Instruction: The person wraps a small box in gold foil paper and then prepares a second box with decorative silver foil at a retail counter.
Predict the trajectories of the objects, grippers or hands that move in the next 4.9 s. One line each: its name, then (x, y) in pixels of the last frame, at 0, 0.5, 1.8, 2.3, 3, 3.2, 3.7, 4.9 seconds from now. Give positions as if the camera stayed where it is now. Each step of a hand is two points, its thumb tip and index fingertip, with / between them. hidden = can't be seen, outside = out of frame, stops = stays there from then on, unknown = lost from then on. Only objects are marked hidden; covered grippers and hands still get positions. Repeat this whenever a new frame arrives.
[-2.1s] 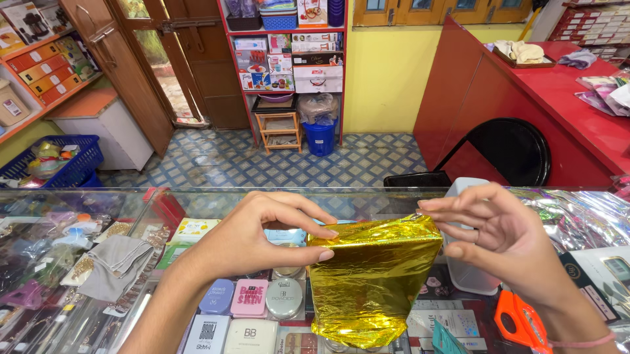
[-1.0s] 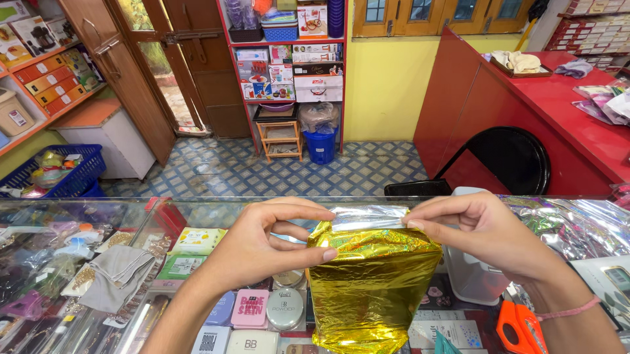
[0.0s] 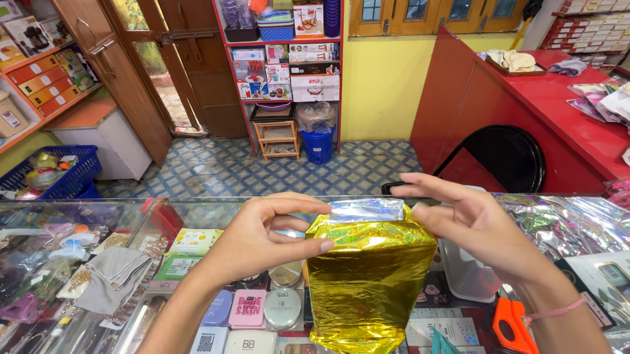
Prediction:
box wrapped in gold foil: (368, 278) (365, 276) (365, 277) (365, 262) (375, 263) (377, 262) (366, 253) (373, 248)
left hand: (324, 246)/(331, 212) (322, 239)/(317, 198) (329, 266)/(327, 244) (352, 267)/(337, 258) (376, 286)/(357, 269) (387, 289)/(366, 267) (362, 255)/(373, 202) (372, 242)/(378, 189)
right hand: (425, 213)/(407, 187) (424, 230)/(415, 212) (418, 233)/(409, 212) (403, 223)/(378, 197) (378, 305)/(394, 199) (363, 328)/(403, 201) (365, 298)/(381, 185) (427, 294)/(445, 209)

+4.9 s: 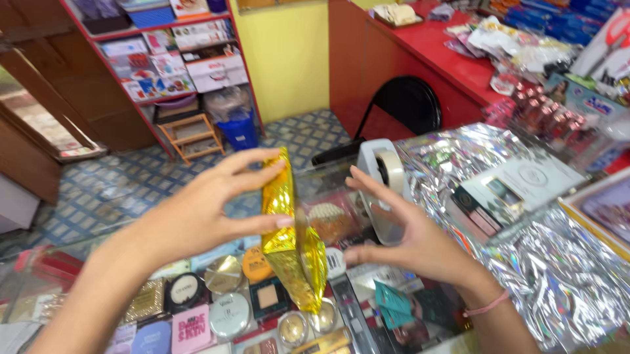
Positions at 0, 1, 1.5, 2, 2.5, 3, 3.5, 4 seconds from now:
right hand: (352, 260)/(355, 173) (418, 203)/(418, 207) (413, 200)/(417, 204) (424, 214)/(415, 220) (421, 225)/(419, 225) (424, 224)/(424, 222) (421, 232)/(444, 220) (416, 228)/(434, 225)

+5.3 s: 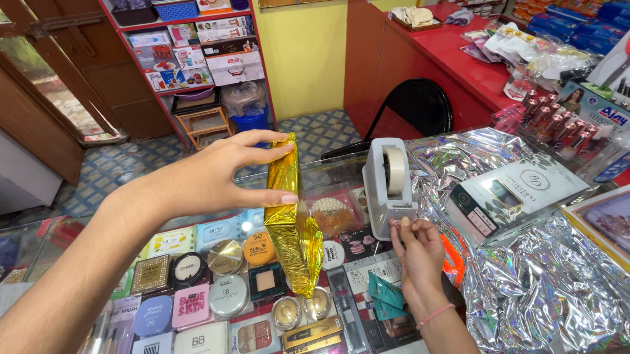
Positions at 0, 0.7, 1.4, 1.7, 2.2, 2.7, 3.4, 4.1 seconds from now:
left hand: (285, 206)/(292, 151) (293, 206)/(293, 151) (286, 217)/(292, 156) (284, 222)/(290, 155) (284, 224)/(295, 165) (284, 222)/(295, 162) (285, 225)/(289, 159) (274, 222)/(282, 149)
right hand: (403, 224)/(412, 228) (402, 220)/(411, 224) (327, 192)/(333, 187) (308, 187)/(315, 185) (294, 191)/(309, 179) (290, 198)/(304, 181) (297, 197)/(320, 163) (337, 197)/(341, 203)

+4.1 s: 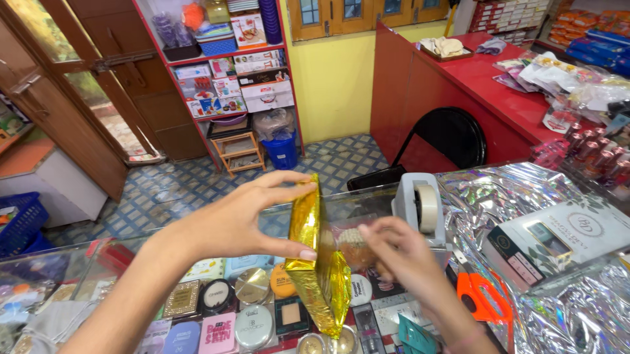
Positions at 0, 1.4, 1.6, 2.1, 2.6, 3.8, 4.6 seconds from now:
left hand: (306, 261)/(314, 186) (311, 260)/(322, 182) (313, 260)/(323, 182) (316, 262)/(325, 183) (315, 260)/(323, 183) (322, 261)/(326, 185) (317, 262)/(325, 189)
right hand: (366, 234)/(370, 238) (438, 237)/(442, 244) (439, 233)/(440, 240) (442, 258)/(435, 262) (445, 264)/(440, 263) (424, 270)/(416, 269) (330, 184)/(325, 175)

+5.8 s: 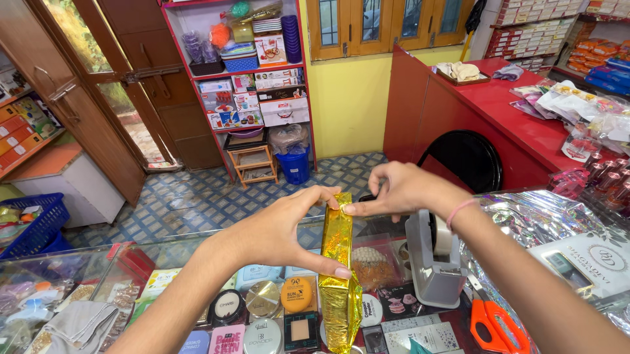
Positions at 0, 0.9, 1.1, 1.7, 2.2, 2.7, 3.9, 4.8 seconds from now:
box wrapped in gold foil: (340, 271) (309, 264) (321, 252) (344, 245) (340, 265) (350, 276) (347, 283) (345, 271)
left hand: (340, 278)/(337, 203) (297, 211)/(270, 183) (255, 229)/(247, 212) (295, 270)/(271, 223) (323, 259)/(289, 181) (323, 250)/(313, 198) (392, 232)/(402, 236) (283, 210)/(259, 187)
right hand: (358, 214)/(387, 199) (350, 289)/(348, 333) (351, 289)/(332, 304) (356, 251)/(369, 221) (362, 277)/(368, 242) (391, 266)/(411, 231) (387, 264)/(419, 223) (392, 248)/(408, 222)

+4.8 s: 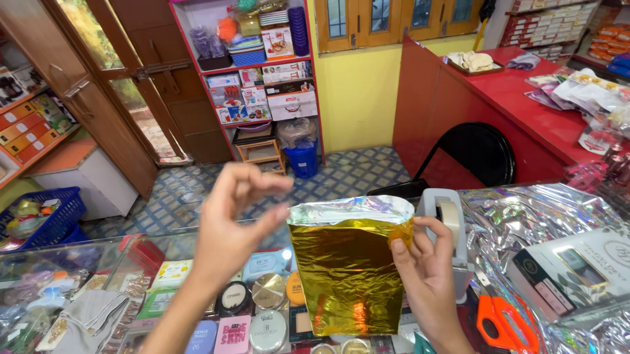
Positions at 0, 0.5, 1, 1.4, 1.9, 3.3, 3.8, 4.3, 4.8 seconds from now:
box wrapped in gold foil: (351, 266) (356, 267) (355, 266) (365, 259) (360, 265) (365, 253) (363, 257) (356, 259) (356, 253)
left hand: (289, 206)/(265, 183) (309, 254)/(302, 231) (308, 268)/(303, 233) (358, 285)/(332, 272) (375, 204)/(352, 217) (394, 251)/(370, 242) (386, 243)/(371, 243) (390, 253)/(362, 253) (389, 246)/(368, 245)
right hand: (399, 244)/(415, 218) (407, 247)/(406, 226) (407, 229)/(411, 195) (362, 297)/(412, 224) (363, 285)/(362, 243) (470, 257)/(475, 264) (466, 258)/(474, 268) (466, 255)/(467, 262) (471, 265)/(463, 268)

